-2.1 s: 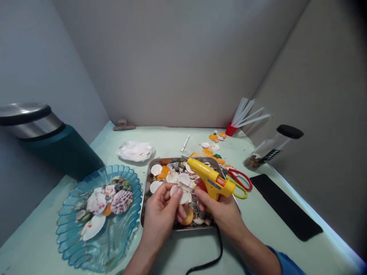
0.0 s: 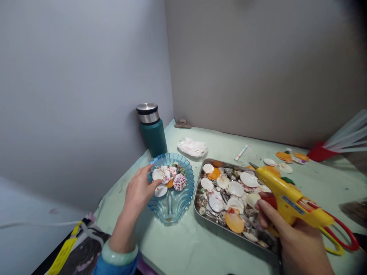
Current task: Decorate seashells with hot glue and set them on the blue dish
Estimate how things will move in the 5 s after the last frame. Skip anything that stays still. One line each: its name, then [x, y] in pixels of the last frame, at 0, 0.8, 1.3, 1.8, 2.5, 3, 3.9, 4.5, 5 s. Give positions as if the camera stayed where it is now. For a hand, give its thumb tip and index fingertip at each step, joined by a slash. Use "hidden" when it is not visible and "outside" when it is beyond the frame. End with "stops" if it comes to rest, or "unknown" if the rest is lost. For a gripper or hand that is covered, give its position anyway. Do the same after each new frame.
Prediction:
yellow hot glue gun: hidden [295, 196] [302, 200] [300, 200] [299, 200] [295, 199] [279, 198] [281, 196] [285, 197]
tiny pale shell: hidden hidden hidden hidden hidden [231, 189] [252, 199] [253, 200] [251, 202]
left hand: [158, 177]/[154, 166] [185, 182]/[193, 183] [210, 185]/[213, 187] [206, 187]/[210, 183] [223, 189]/[223, 191] [236, 185]/[230, 183] [253, 197]/[246, 197] [254, 199]/[247, 198] [251, 202]/[248, 203]

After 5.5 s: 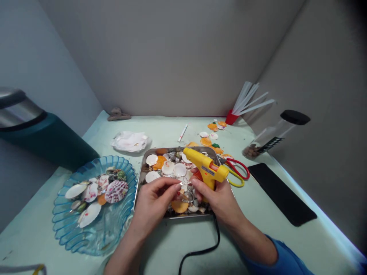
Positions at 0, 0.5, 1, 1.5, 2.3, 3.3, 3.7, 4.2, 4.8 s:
yellow hot glue gun: [206, 167] [199, 186] [196, 192] [195, 191] [195, 189] [203, 177] [197, 188] [195, 191] [195, 193]
tiny pale shell: [183, 183] [162, 174] [161, 172] stops
left hand: [180, 186]/[181, 185] [162, 173]/[162, 175] [159, 173]/[159, 173] [158, 174]/[159, 173] [160, 175]/[160, 174] [160, 174]/[160, 174] [161, 173]/[161, 175] [161, 176]/[161, 175] [159, 173]/[160, 174]
right hand: [191, 178]/[192, 173] [193, 194]/[193, 192] [196, 196]/[190, 191] [195, 196]/[190, 191] [194, 196]/[190, 192] [192, 188]/[189, 182] [192, 196]/[189, 194] stops

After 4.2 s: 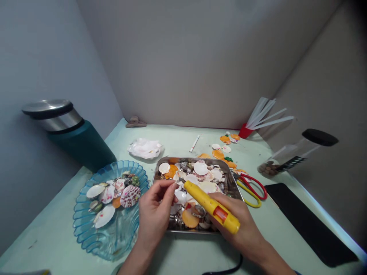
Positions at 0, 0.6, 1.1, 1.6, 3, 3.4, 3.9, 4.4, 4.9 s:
yellow hot glue gun: [210, 206] [211, 208] [209, 210] [208, 211] [207, 212] [208, 210] [208, 214] [212, 209] [211, 209]
right hand: [209, 209]/[203, 204] [210, 210]/[204, 206] [208, 212]/[205, 211] [208, 214]/[204, 212] [205, 215]/[202, 212] [207, 213]/[204, 211] [205, 217]/[203, 213] [211, 211]/[206, 206] [210, 212]/[205, 208]

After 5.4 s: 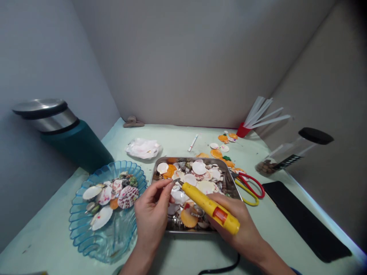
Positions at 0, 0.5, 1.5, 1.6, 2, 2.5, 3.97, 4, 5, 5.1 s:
yellow hot glue gun: [210, 207] [209, 207] [209, 208] [209, 208] [209, 208] [209, 207] [237, 179] [238, 179] stops
left hand: [173, 185]/[173, 182] [174, 183]/[171, 182] [174, 183]/[173, 183] [174, 183]/[173, 183] [173, 181]/[171, 183] [174, 182]/[173, 183] [177, 188]/[177, 185] [174, 188]/[175, 185] [183, 171]/[184, 165] [182, 171]/[184, 166]
right hand: [209, 212]/[203, 205] [208, 211]/[203, 205] [209, 211]/[202, 206] [208, 211]/[202, 205] [209, 212]/[203, 206] [208, 213]/[203, 206] [216, 191]/[217, 185] [216, 191]/[217, 185] [221, 192]/[219, 184] [221, 192]/[219, 183]

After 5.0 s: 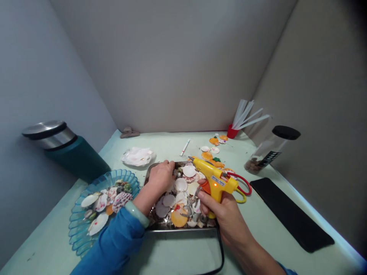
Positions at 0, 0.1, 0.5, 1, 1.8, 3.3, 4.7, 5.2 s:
yellow hot glue gun: [215, 177] [216, 178] [210, 178] [197, 182] [194, 184] [192, 200] [196, 197] [201, 194]
gray speckled snail shell: hidden hidden [179, 186] [180, 194] [180, 198] [156, 180] [161, 184] [165, 187]
left hand: [173, 175]/[174, 170] [171, 175]/[174, 170] [181, 192]/[178, 181] [179, 197]/[181, 188] [176, 198]/[182, 192] [157, 184]/[155, 172] [161, 187]/[160, 175] [162, 190]/[164, 177]
right hand: [198, 190]/[200, 183] [198, 189]/[200, 182] [192, 192]/[194, 185] [185, 194]/[185, 187] [183, 197]/[183, 188] [182, 209]/[178, 209] [188, 205]/[189, 209] [191, 207]/[185, 197]

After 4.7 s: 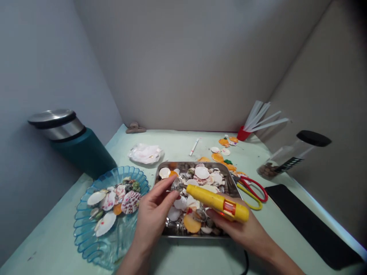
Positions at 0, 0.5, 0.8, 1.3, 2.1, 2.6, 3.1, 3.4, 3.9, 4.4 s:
yellow hot glue gun: [217, 203] [222, 200] [224, 199] [226, 199] [222, 213] [214, 220] stops
gray speckled snail shell: [177, 186] [181, 189] [183, 189] [185, 192] [181, 188] stops
left hand: [178, 190]/[175, 176] [179, 192]/[178, 177] [181, 194]/[180, 179] [182, 196]/[184, 182] [180, 191]/[180, 179] [178, 189]/[177, 177] stops
right hand: [207, 211]/[209, 216] [212, 213]/[204, 202] [213, 214]/[212, 214] [216, 216]/[215, 213] [220, 220]/[213, 214] [212, 227]/[208, 208] stops

